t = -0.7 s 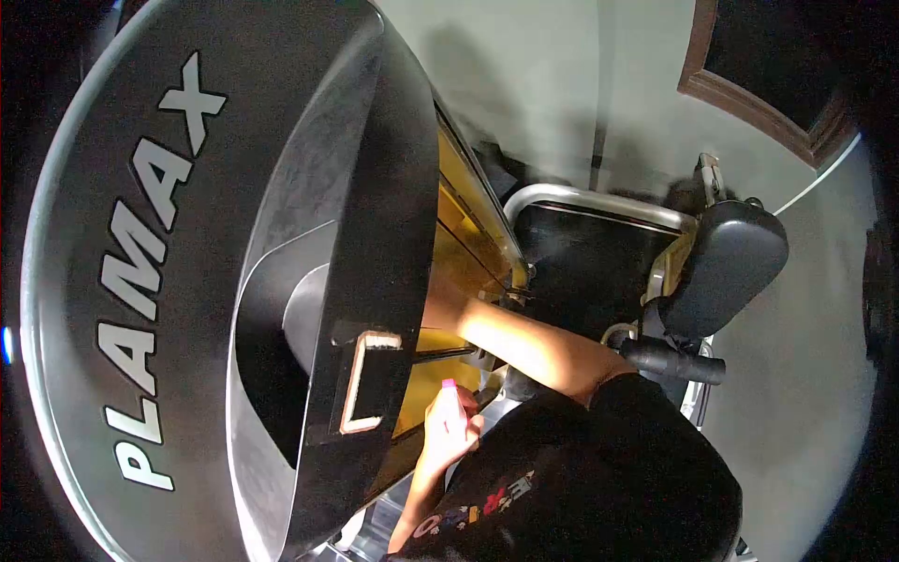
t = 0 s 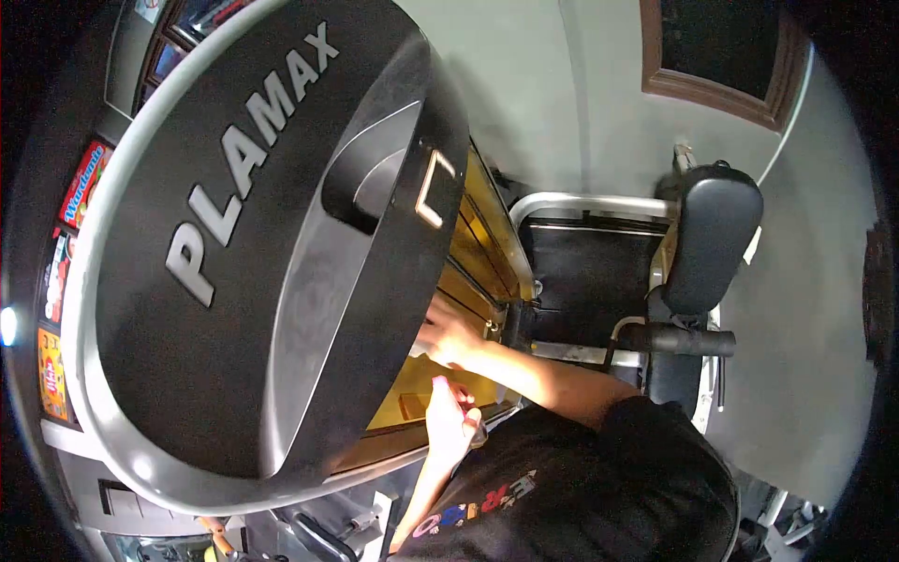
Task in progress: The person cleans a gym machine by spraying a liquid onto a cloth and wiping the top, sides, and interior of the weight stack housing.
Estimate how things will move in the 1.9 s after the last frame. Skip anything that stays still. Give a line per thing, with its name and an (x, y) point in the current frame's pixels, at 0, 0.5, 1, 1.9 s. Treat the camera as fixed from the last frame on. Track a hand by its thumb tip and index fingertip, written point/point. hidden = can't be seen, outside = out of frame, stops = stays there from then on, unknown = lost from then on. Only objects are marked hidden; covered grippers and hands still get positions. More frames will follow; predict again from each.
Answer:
white cleaning cloth: (419, 346) (474, 349) (386, 288) (370, 182)
small pink spray bottle: (445, 399) (447, 442) (446, 444) (462, 431)
left hand: (471, 407)/(454, 394) (472, 458)/(461, 444) (474, 460)/(461, 448) (490, 444)/(474, 429)
right hand: (419, 347)/(393, 333) (487, 335)/(480, 321) (391, 359)/(360, 334) (402, 229)/(343, 189)

